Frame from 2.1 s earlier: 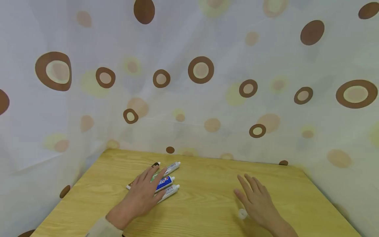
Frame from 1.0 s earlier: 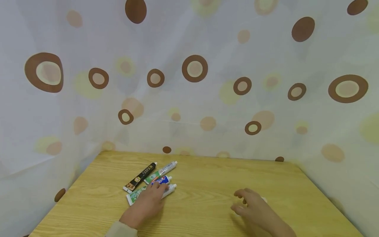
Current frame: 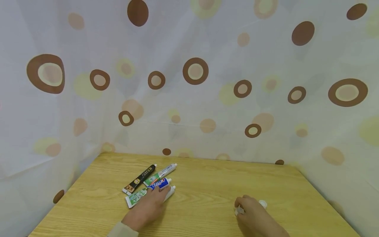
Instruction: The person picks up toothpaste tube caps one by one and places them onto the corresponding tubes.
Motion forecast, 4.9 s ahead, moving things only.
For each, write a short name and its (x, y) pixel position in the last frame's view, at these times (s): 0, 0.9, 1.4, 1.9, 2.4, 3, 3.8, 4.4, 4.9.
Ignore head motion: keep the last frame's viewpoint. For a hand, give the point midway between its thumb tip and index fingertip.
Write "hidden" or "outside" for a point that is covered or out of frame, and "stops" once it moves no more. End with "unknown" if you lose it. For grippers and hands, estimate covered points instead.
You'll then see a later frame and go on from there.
white and green toothpaste tube: (168, 195) (178, 185) (185, 187) (189, 191) (191, 193) stops
wide white toothpaste cap: (239, 210) (239, 202) (228, 193) (216, 188) (212, 192) stops
left hand: (173, 191) (185, 184) (192, 186) (195, 190) stops
right hand: (238, 208) (238, 200) (228, 190) (217, 184) (215, 187) (216, 187) (217, 186) stops

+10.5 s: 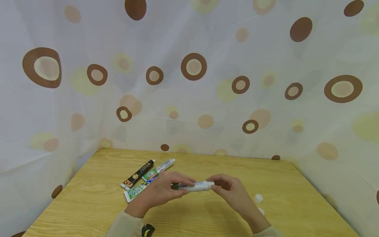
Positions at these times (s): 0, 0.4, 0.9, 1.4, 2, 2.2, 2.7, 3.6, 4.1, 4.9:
white and green toothpaste tube: (191, 187) (191, 187) (192, 188) (192, 188) (191, 186) (191, 184) (192, 179) (194, 174) (195, 177) (195, 181)
wide white toothpaste cap: (211, 186) (211, 186) (211, 187) (211, 187) (210, 185) (209, 182) (210, 178) (211, 174) (211, 177) (212, 180)
left hand: (197, 185) (196, 187) (197, 187) (197, 187) (195, 185) (193, 182) (191, 178) (193, 172) (195, 175) (195, 179)
right hand: (212, 180) (211, 180) (212, 181) (212, 181) (211, 179) (211, 176) (211, 172) (212, 172) (213, 174) (212, 177)

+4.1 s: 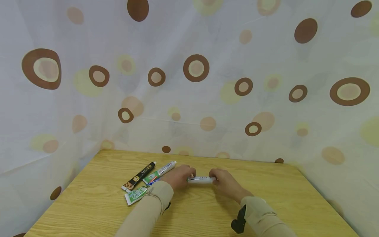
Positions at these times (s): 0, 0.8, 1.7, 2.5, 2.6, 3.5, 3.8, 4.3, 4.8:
white and green toothpaste tube: (197, 180) (196, 184) (195, 188) stops
blue, green and white toothpaste tube: (144, 191) (144, 191) (144, 191) (144, 191) (144, 191) (144, 191) (146, 200) (148, 199) (149, 197)
small white toothpaste cap: hidden hidden (257, 220) (257, 220) (257, 220) (257, 220) (256, 218) (255, 215) (255, 207)
left hand: (196, 178) (197, 182) (176, 169) (164, 172) (163, 173) (163, 184) (162, 184) (162, 185) (159, 183)
right hand: (214, 177) (214, 180) (237, 174) (255, 188) (255, 191) (254, 212) (254, 214) (255, 211) (253, 202)

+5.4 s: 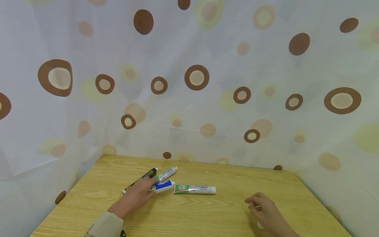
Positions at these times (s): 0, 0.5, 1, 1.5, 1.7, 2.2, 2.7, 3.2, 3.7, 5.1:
blue, green and white toothpaste tube: (156, 188) (164, 183) (170, 182) (178, 185) (180, 185) (187, 189) (189, 193) stops
small white toothpaste cap: (247, 205) (241, 200) (229, 195) (224, 189) (222, 188) (222, 190) (215, 192) (212, 194) stops
left hand: (164, 184) (173, 180) (179, 180) (187, 184) (188, 183) (194, 187) (195, 192) stops
right hand: (248, 200) (240, 194) (228, 191) (225, 184) (225, 183) (223, 184) (218, 187) (216, 189) stops

